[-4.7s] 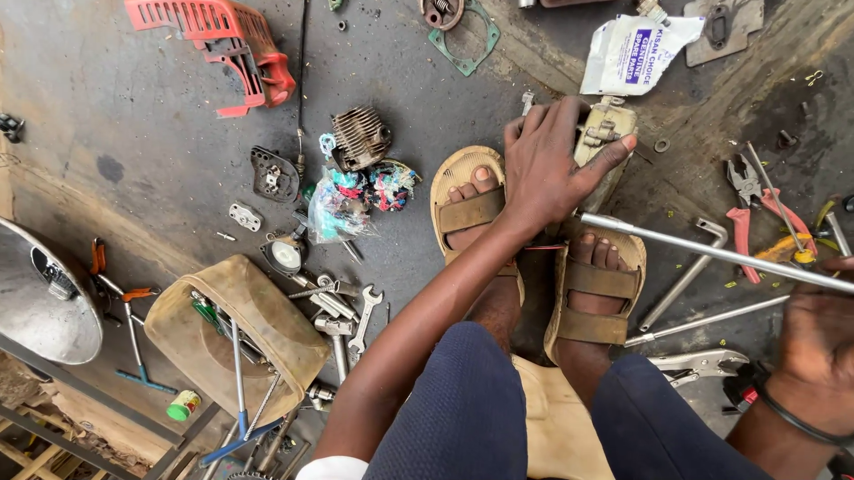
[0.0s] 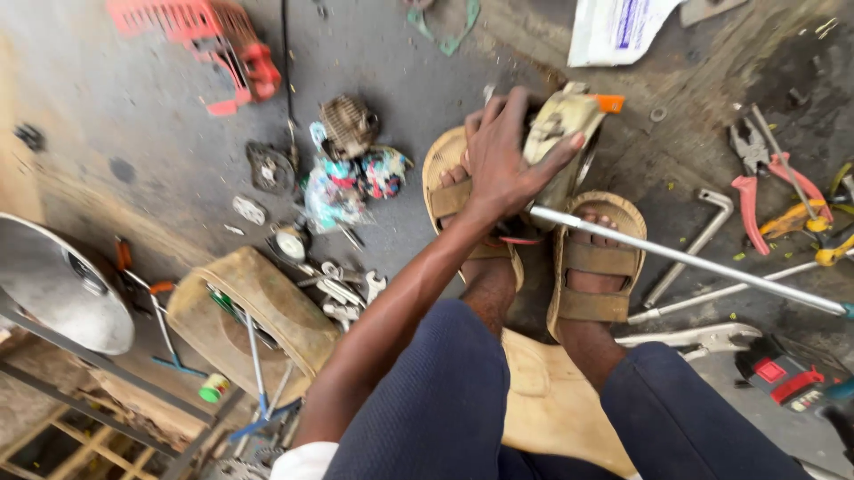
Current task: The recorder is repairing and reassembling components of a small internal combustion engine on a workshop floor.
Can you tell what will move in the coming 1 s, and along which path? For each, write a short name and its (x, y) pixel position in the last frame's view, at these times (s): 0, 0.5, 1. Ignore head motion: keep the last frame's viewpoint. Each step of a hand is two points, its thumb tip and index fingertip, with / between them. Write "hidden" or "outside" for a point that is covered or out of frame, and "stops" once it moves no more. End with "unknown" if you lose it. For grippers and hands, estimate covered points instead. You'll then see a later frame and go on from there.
small engine crankcase assembly: (558, 147) (571, 157) (553, 175)
left hand: (584, 150)/(544, 111) (563, 214)/(534, 120) (567, 220)/(532, 164)

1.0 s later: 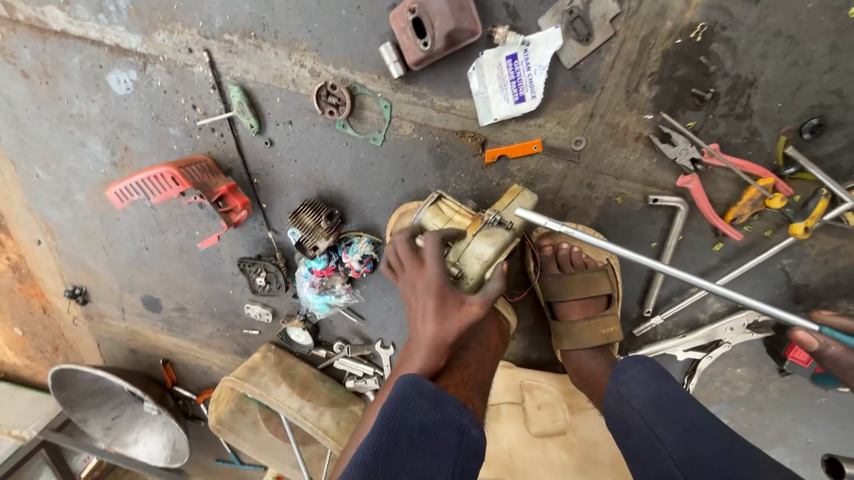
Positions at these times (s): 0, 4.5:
long T-handle socket wrench with teal grip: (701, 283) (616, 215)
left hand: (499, 270)/(453, 233) (490, 238)/(437, 193)
right hand: (795, 336)/(814, 330) (768, 261)/(754, 240)

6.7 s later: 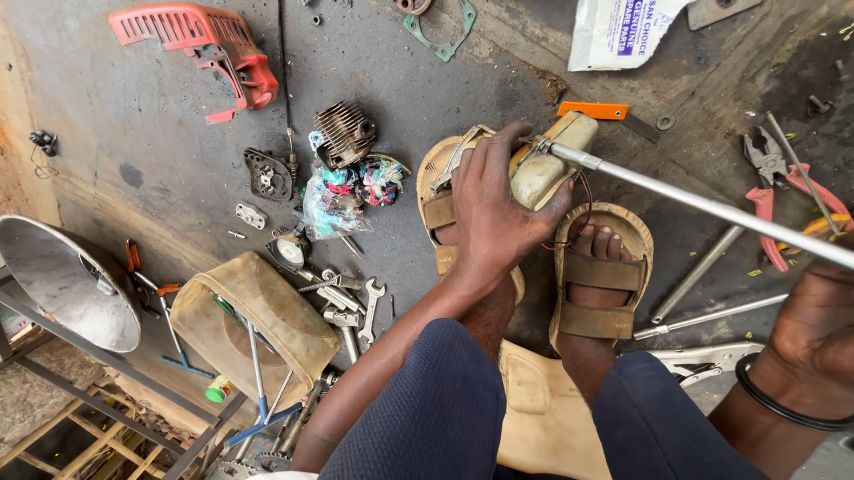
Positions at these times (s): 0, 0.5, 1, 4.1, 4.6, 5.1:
long T-handle socket wrench with teal grip: (707, 205) (729, 194) (733, 195) (743, 232) (746, 230) (749, 228)
left hand: (564, 189)/(524, 127) (565, 190)/(527, 132) (565, 189)/(527, 131) (544, 201)/(548, 129) (555, 190)/(540, 117) (554, 151)/(557, 101)

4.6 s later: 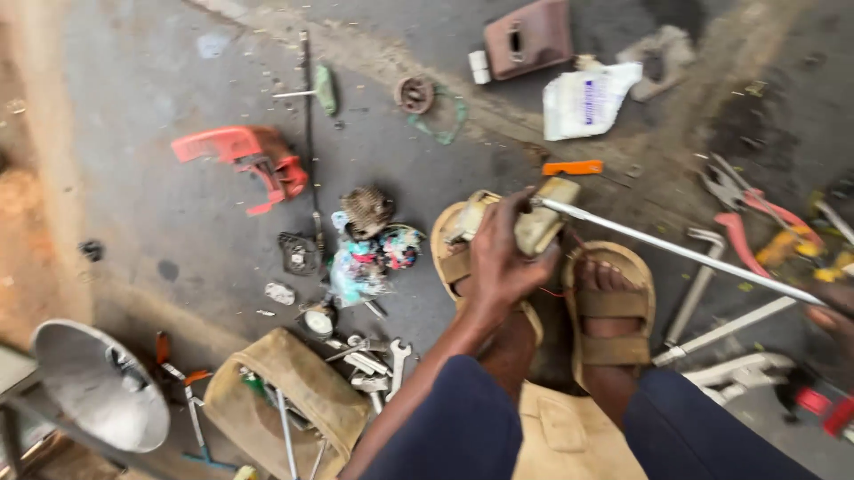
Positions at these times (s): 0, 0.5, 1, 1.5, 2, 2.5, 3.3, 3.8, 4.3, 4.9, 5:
small engine crankcase assembly: (531, 224) (539, 234) (552, 230) (551, 229) (532, 226) (546, 232) (617, 252) (647, 221) (614, 242) (557, 246) (551, 242)
long T-handle socket wrench with teal grip: (733, 268) (735, 266) (743, 332) (722, 327) (716, 316) (731, 323) outside stops
left hand: (553, 245)/(532, 190) (547, 214)/(544, 178) (550, 207)/(552, 173) (554, 209)/(547, 154) (544, 208)/(531, 154) (555, 208)/(534, 155) (562, 242)/(575, 174) (581, 228)/(609, 167) (626, 261)/(559, 181) (530, 261)/(513, 205) (520, 260)/(507, 204)

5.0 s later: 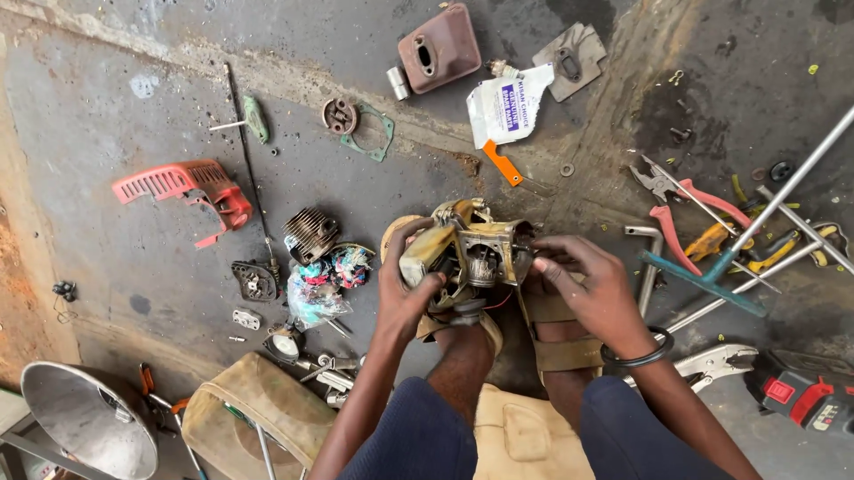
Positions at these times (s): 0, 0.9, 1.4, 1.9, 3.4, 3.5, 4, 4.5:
small engine crankcase assembly: (467, 257) (464, 270) (454, 276) (454, 276) (481, 268) (481, 267) (494, 275) (491, 250)
multicoloured rag wad: (351, 265) (351, 265) (351, 265) (518, 256) (583, 263) (537, 266) (620, 265) hidden
left hand: (440, 277)/(429, 222) (423, 273)/(407, 241) (337, 307)/(313, 293) (478, 323)/(464, 269) (506, 304)/(505, 238) (508, 300)/(509, 239) (537, 320)/(523, 237) (437, 237)/(437, 209)
right hand: (541, 264)/(540, 243) (645, 266)/(656, 243) (644, 271)/(648, 255) (599, 268)/(578, 229) (569, 284)/(575, 261) (546, 288)/(544, 271) (612, 257)/(611, 251) (517, 355)/(475, 312)

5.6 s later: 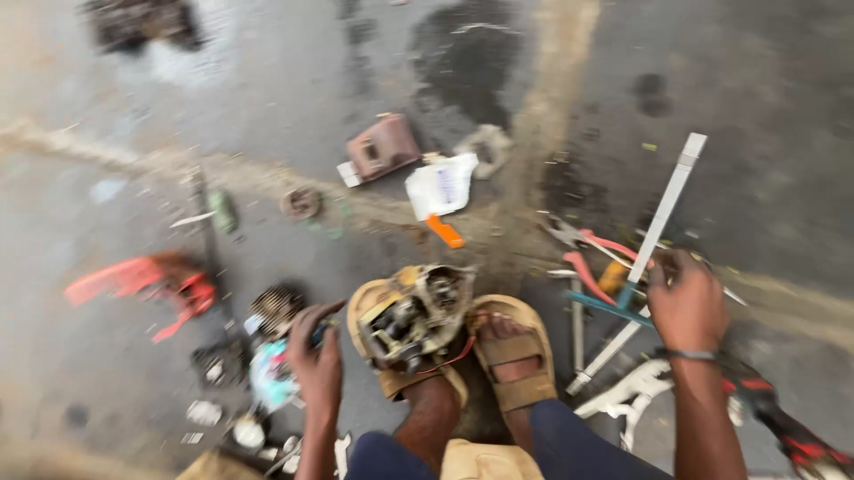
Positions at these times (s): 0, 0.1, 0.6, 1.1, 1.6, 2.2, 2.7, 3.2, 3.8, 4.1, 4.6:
multicoloured rag wad: (320, 333) (323, 334) (355, 326) (393, 332) (437, 338) (424, 333) (428, 335) (349, 339) hidden hidden hidden
round starter pulley with yellow pawls: (697, 264) (697, 264) (706, 259) (640, 252) (482, 331) (473, 321) (471, 321) (455, 299) (443, 305) (442, 298) (480, 282)
left hand: (329, 333)/(336, 306) (336, 329)/(343, 303) (368, 313)/(368, 295) (395, 318)/(397, 300) (470, 338)/(466, 312) (456, 328)/(446, 305) (452, 328)/(445, 302) (362, 335)/(362, 300) (413, 334)/(380, 297) (446, 349)/(403, 291) (449, 333)/(410, 281)
right hand: (655, 264)/(667, 254) (701, 249)/(712, 239) (696, 250)/(720, 263) (645, 255)/(656, 234) (489, 352)/(482, 304) (490, 323)/(484, 298) (482, 326)/(476, 299) (452, 326)/(445, 281) (452, 316)/(423, 284) (437, 323)/(427, 280) (483, 274)/(473, 264)

